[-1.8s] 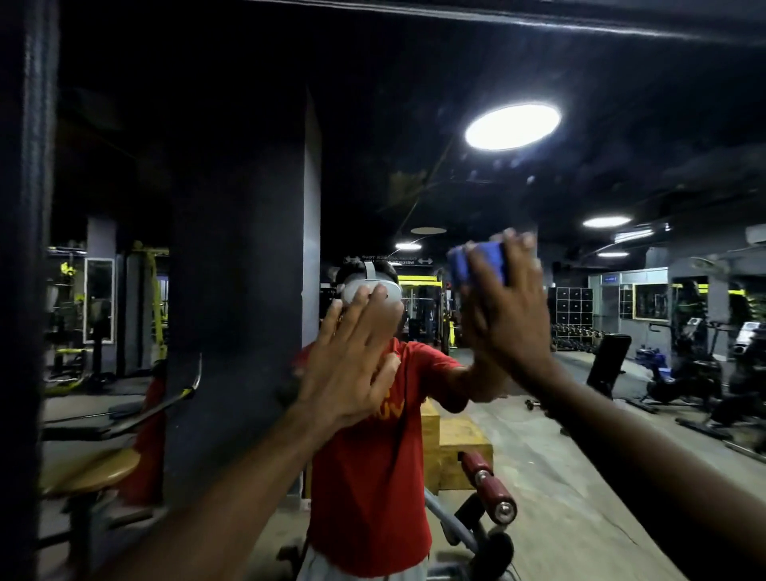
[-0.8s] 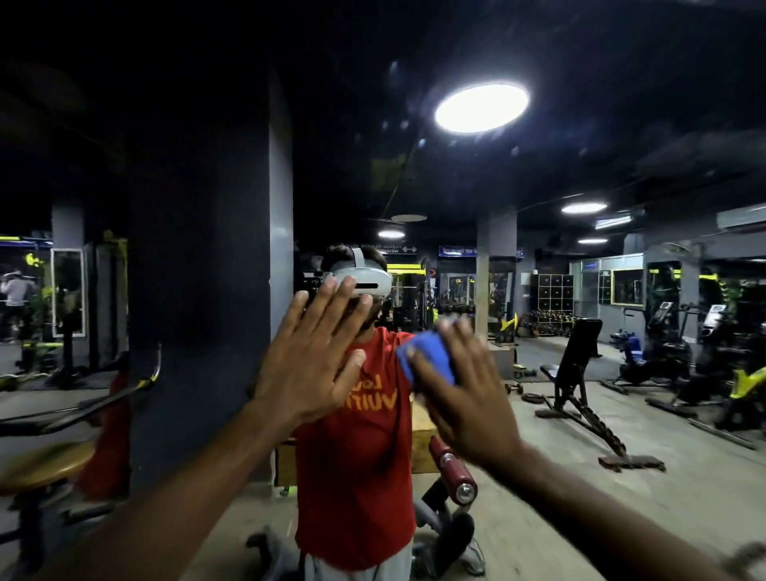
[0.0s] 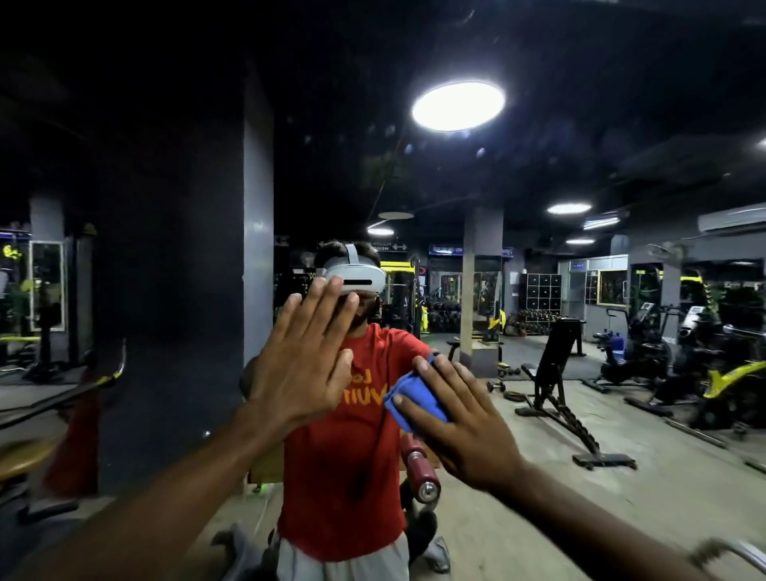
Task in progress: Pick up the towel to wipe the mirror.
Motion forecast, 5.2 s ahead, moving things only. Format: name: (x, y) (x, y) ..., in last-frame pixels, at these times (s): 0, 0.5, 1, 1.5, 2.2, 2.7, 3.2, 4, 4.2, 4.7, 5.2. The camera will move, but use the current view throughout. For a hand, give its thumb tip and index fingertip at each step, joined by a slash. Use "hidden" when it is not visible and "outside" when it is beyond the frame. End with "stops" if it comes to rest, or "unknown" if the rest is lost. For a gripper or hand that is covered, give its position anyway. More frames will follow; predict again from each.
blue towel: (418, 400) (486, 328) (613, 238) (622, 330) (680, 341) (709, 375) outside outside outside outside outside
left hand: (346, 352)/(345, 293) (414, 354)/(412, 296) (503, 340)/(501, 283) (555, 350)/(550, 294) (612, 345)/(612, 291) (643, 350)/(636, 296) (726, 347)/(727, 294) outside outside outside outside
right hand: (417, 424)/(399, 386) (472, 350)/(474, 306) (599, 250)/(606, 214) (618, 347)/(612, 308) (675, 358)/(671, 321) (705, 396)/(700, 360) outside outside outside outside outside

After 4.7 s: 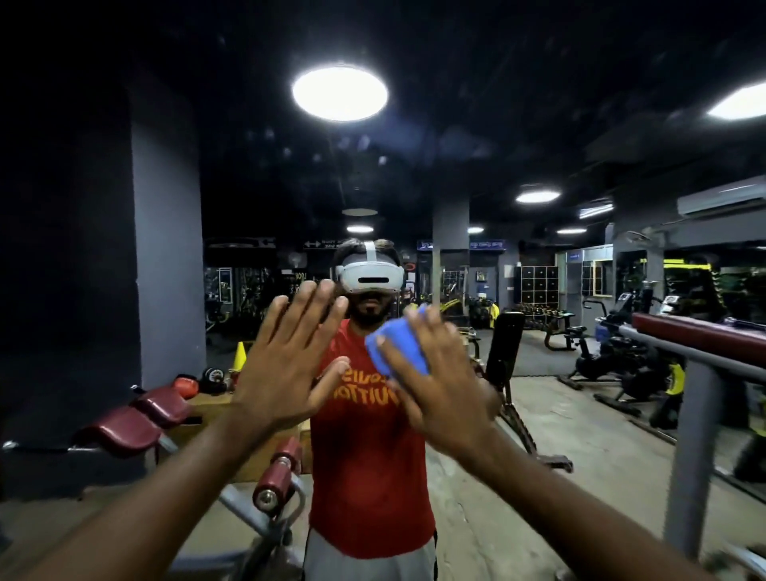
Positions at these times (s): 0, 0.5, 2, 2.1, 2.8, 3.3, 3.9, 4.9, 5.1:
blue towel: (401, 346) (560, 250) (678, 313) (680, 348) (746, 347) outside outside outside outside
left hand: (340, 356)/(332, 297) (446, 352)/(440, 292) (601, 345)/(588, 296) (603, 345)/(586, 295) (673, 349)/(666, 302) (733, 338)/(731, 286) outside outside outside
right hand: (392, 370)/(386, 327) (536, 262)/(560, 219) (660, 335)/(670, 288) (675, 372)/(668, 332) (735, 372)/(736, 327) outside outside outside outside

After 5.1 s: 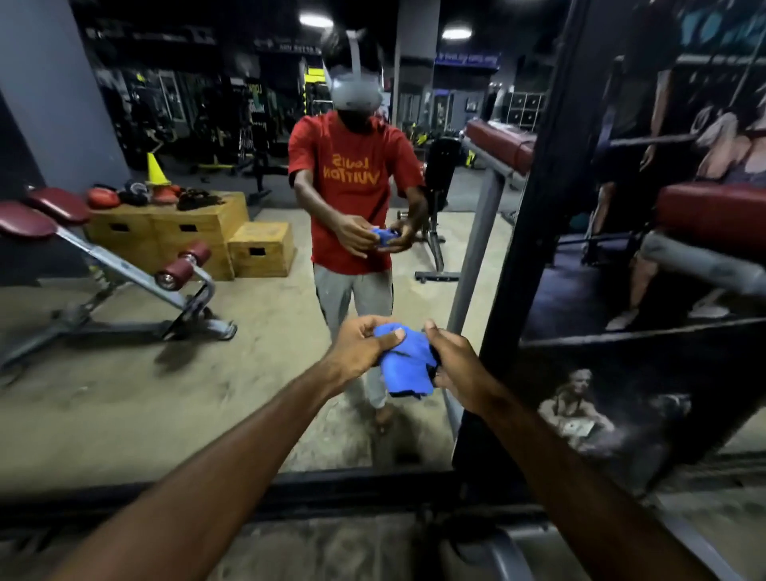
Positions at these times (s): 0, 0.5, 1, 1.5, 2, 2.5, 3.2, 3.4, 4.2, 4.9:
blue towel: (406, 358) (361, 428) (337, 419) (465, 270) (527, 95) (517, 128) (492, 109) (417, 192) (348, 196) (294, 148)
left hand: (400, 337)/(396, 331) (341, 418)/(335, 417) (331, 354)/(342, 395) (367, 286)/(363, 283) (445, 192)/(447, 141) (439, 200)/(443, 152) (385, 208)/(376, 168) (369, 210)/(356, 166) (278, 185)/(255, 136) (192, 177)/(161, 123)
right hand: (423, 324)/(411, 341) (370, 367)/(367, 388) (344, 386)/(332, 372) (457, 249)/(479, 243) (504, 119)/(533, 71) (496, 145)/(518, 103) (472, 125)/(490, 82) (405, 216)/(403, 177) (345, 214)/(330, 183) (287, 170)/(275, 126)

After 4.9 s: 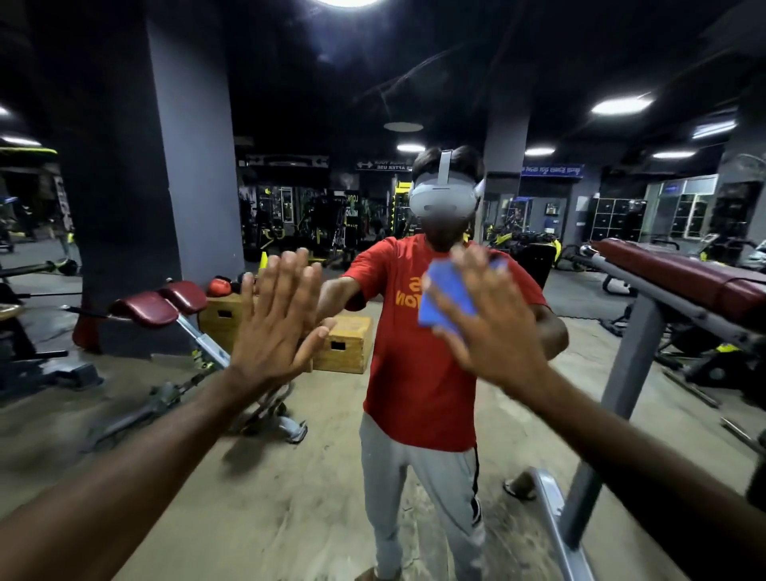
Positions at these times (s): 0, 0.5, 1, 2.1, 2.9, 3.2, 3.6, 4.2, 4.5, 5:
blue towel: (452, 295) (350, 356) (273, 342) (153, 251) (46, 334) (19, 280) outside outside outside outside
left hand: (325, 321)/(306, 264) (290, 330)/(278, 276) (231, 325)/(222, 276) (85, 314)/(57, 266) outside outside outside outside outside outside
right hand: (438, 319)/(433, 270) (347, 386)/(329, 346) (261, 370)/(253, 326) (139, 269)/(147, 222) (45, 353)/(30, 315) (12, 301)/(3, 257) outside outside outside outside

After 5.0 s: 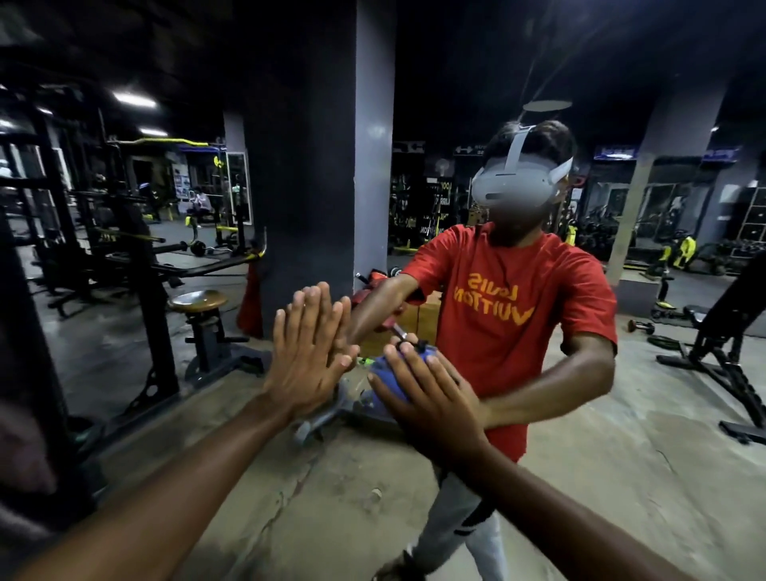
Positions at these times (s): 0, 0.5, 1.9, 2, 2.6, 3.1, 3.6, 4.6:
blue towel: (401, 377) (340, 324) (185, 326) (181, 326) (138, 323) (80, 271) (34, 241) (63, 367)
left hand: (344, 353)/(333, 301) (292, 341)/(284, 295) (127, 312)/(115, 269) (111, 307)/(95, 263) (82, 307)/(67, 261) (51, 304)/(45, 260) (19, 317)/(5, 266) (29, 344)/(24, 306)
right hand: (405, 395)/(383, 364) (332, 344)/(324, 301) (179, 350)/(166, 310) (180, 347)/(166, 309) (138, 347)/(121, 310) (71, 289)/(65, 252) (22, 250)/(37, 219) (63, 379)/(58, 352)

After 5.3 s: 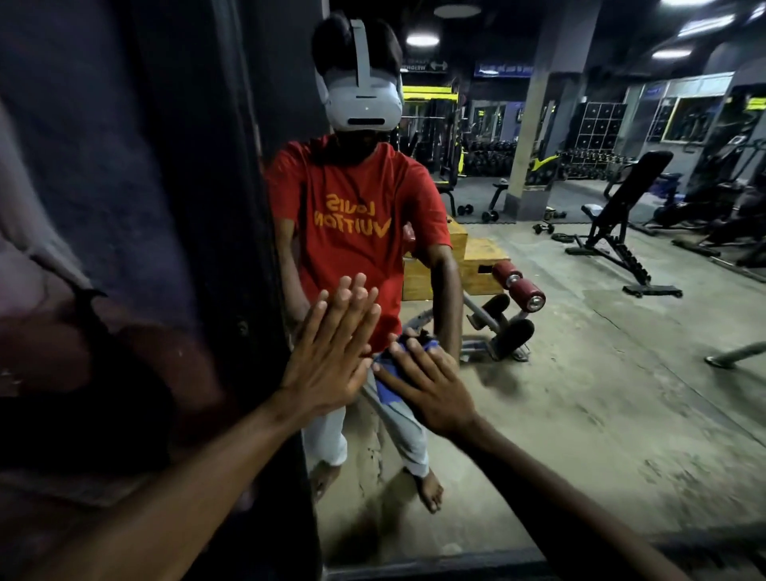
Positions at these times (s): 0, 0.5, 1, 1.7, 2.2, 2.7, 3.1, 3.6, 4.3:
blue towel: (403, 369) (465, 362) (554, 298) (618, 324) (726, 281) (717, 337) (722, 352) outside outside
left hand: (368, 352)/(370, 298) (411, 350)/(412, 297) (446, 353)/(454, 306) (548, 362)/(561, 313) (597, 364)/(609, 313) (644, 373)/(669, 324) (667, 374)/(702, 328) (694, 367)/(712, 324) outside
right hand: (402, 381)/(380, 357) (455, 378)/(444, 347) (533, 315)/(542, 276) (599, 338)/(602, 302) (704, 299)/(726, 261) (712, 347)/(710, 318) (729, 362)/(707, 342) outside outside

